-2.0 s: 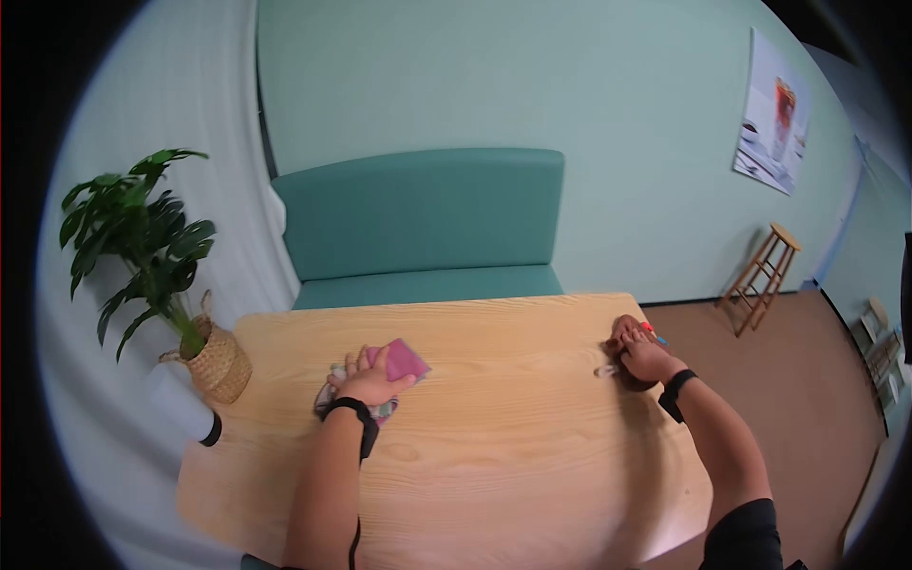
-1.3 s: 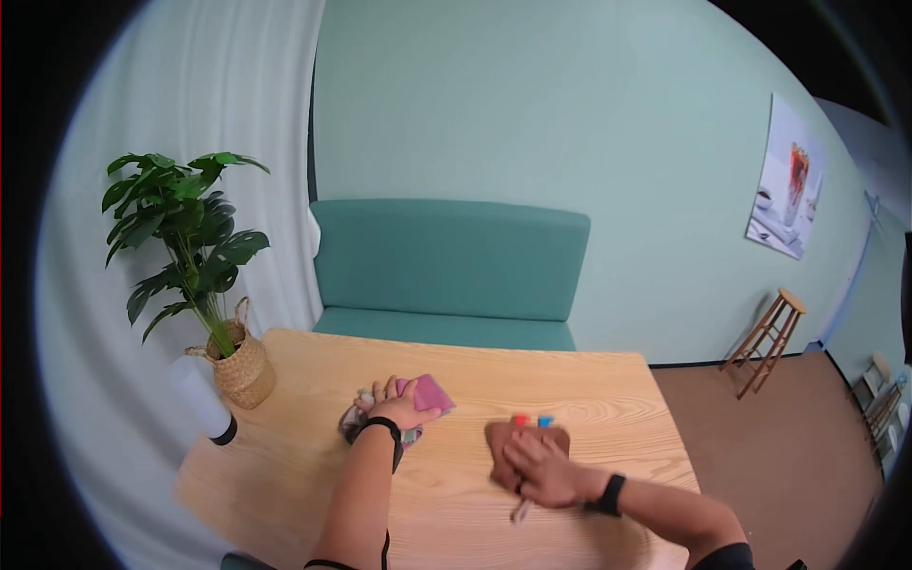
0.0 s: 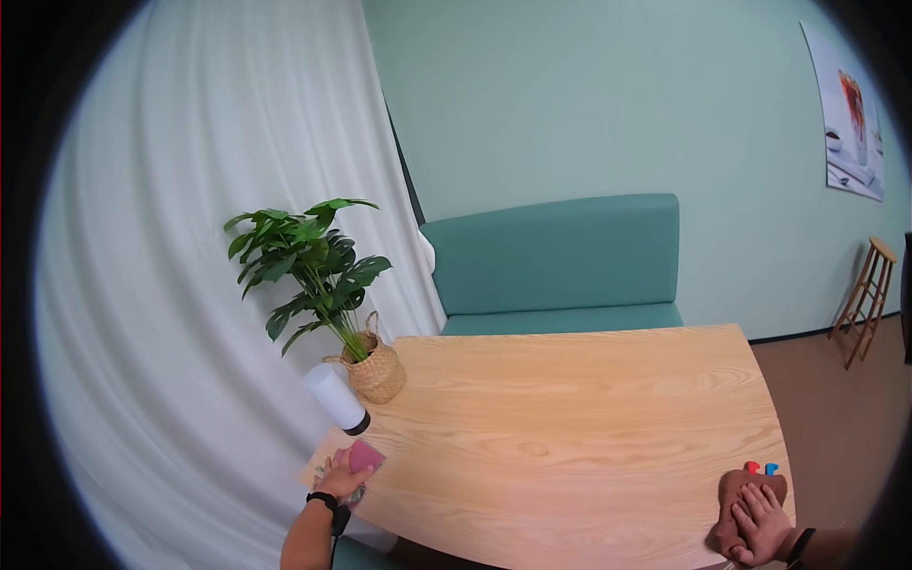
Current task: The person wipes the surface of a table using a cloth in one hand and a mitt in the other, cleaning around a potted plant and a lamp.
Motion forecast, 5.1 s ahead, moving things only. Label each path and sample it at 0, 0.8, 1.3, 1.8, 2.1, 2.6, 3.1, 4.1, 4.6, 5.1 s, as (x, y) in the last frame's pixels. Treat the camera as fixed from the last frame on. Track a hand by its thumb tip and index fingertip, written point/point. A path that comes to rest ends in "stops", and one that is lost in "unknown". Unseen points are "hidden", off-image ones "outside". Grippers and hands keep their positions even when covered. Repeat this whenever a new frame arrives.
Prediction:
pink patterned cloth: (351, 470) (502, 446) (569, 442) (567, 455) (450, 435) (458, 411) (431, 471) (425, 480) (495, 416) (530, 449)
left hand: (375, 469)/(350, 445) (530, 461)/(517, 419) (601, 463)/(590, 419) (593, 479)/(591, 430) (475, 444)/(454, 409) (484, 414)/(462, 385) (457, 491)/(444, 446) (455, 499)/(439, 456) (527, 428)/(507, 392) (560, 479)/(553, 424)

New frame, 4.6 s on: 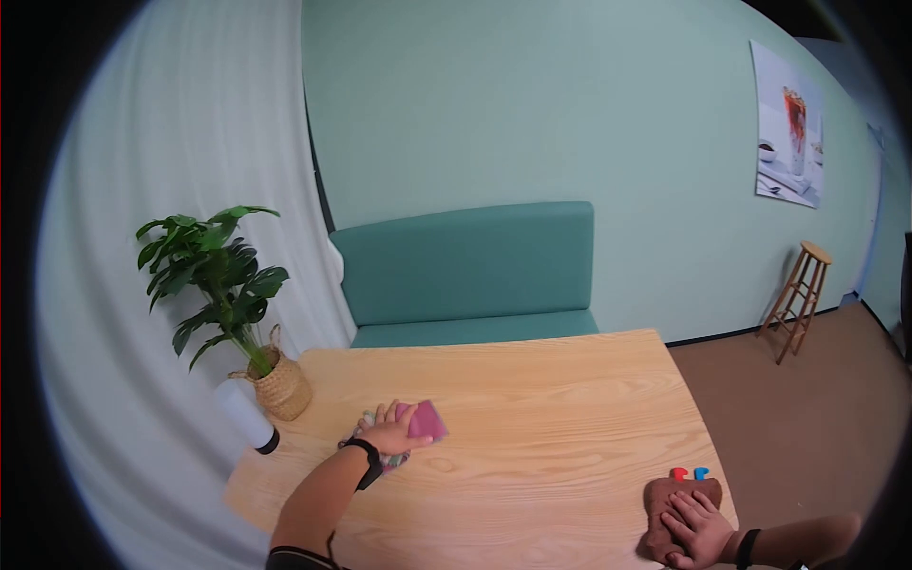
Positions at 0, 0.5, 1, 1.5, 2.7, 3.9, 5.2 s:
pink patterned cloth: (399, 432) (436, 466) (415, 520) (294, 511) (420, 500) (507, 421) (337, 483)
left hand: (432, 444)/(410, 407) (470, 495)/(458, 438) (432, 562)/(441, 498) (315, 538)/(297, 483) (429, 547)/(437, 479) (541, 453)/(524, 395) (376, 506)/(349, 457)

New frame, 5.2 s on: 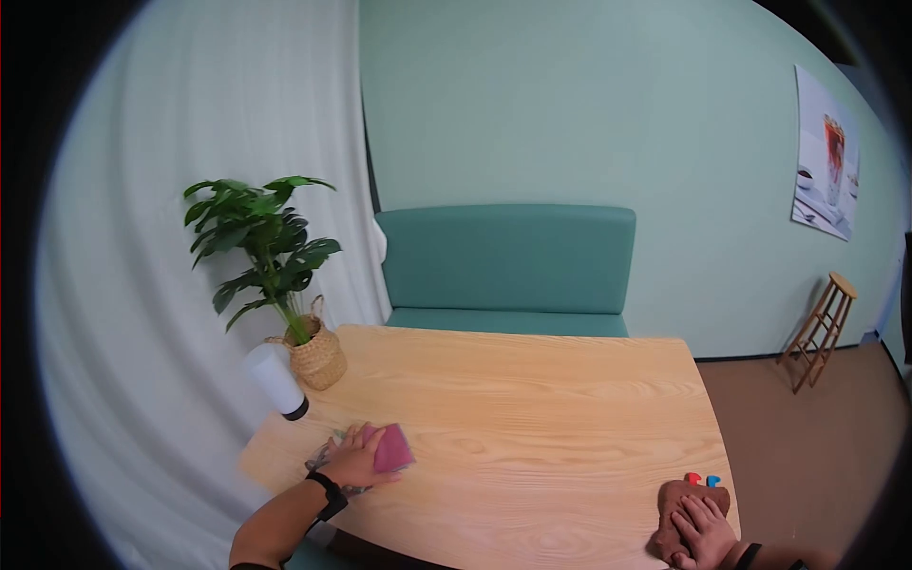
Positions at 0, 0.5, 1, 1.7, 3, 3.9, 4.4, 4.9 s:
pink patterned cloth: (365, 455) (298, 471) (283, 471) (283, 471) (282, 470) (289, 467) (383, 493) (606, 432)
brown cleaning mitt: (691, 517) (694, 483) (619, 391) (459, 538) (602, 358) (512, 538) (684, 531) (692, 527)
left hand: (401, 480)/(379, 430) (332, 488)/(307, 445) (317, 484)/(291, 445) (317, 485)/(291, 444) (318, 485)/(291, 445) (316, 488)/(291, 442) (402, 537)/(398, 467) (629, 459)/(631, 414)
right hand: (676, 552)/(677, 513) (673, 501)/(689, 461) (593, 394)/(618, 375) outside/(439, 536) (577, 360)/(607, 343) outside/(491, 530) (656, 554)/(684, 508) (659, 550)/(688, 507)

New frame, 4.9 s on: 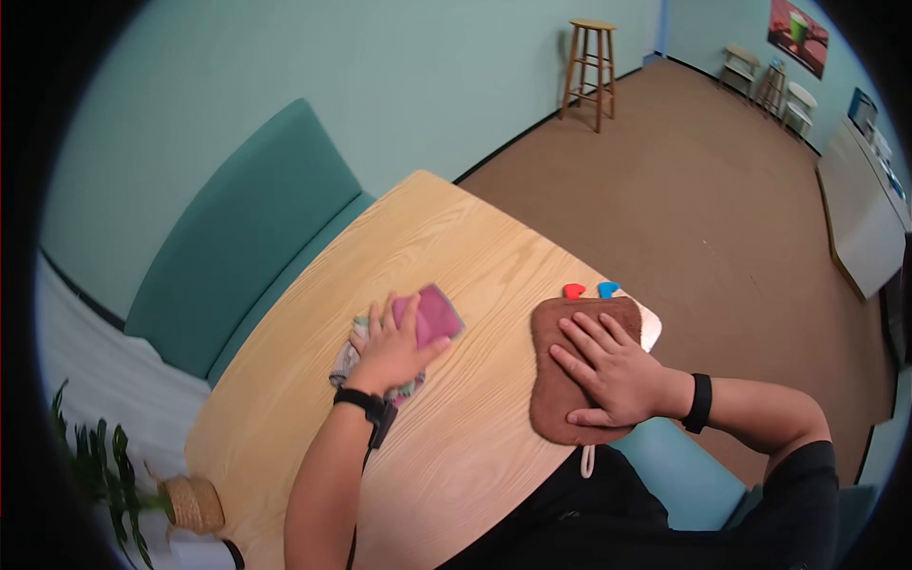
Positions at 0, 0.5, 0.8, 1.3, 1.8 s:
pink patterned cloth: (399, 339) (383, 323) (301, 510) outside (325, 516)
brown cleaning mitt: (584, 365) (585, 365) (578, 372) (578, 372) (563, 387)
left hand: (448, 345)/(410, 296) (424, 301)/(400, 276) (321, 492)/(293, 468) outside (357, 499)/(321, 470)
right hand: (571, 417)/(559, 346) (572, 418)/(563, 348) (574, 417)/(562, 343) (570, 409)/(560, 339) (548, 430)/(541, 364)

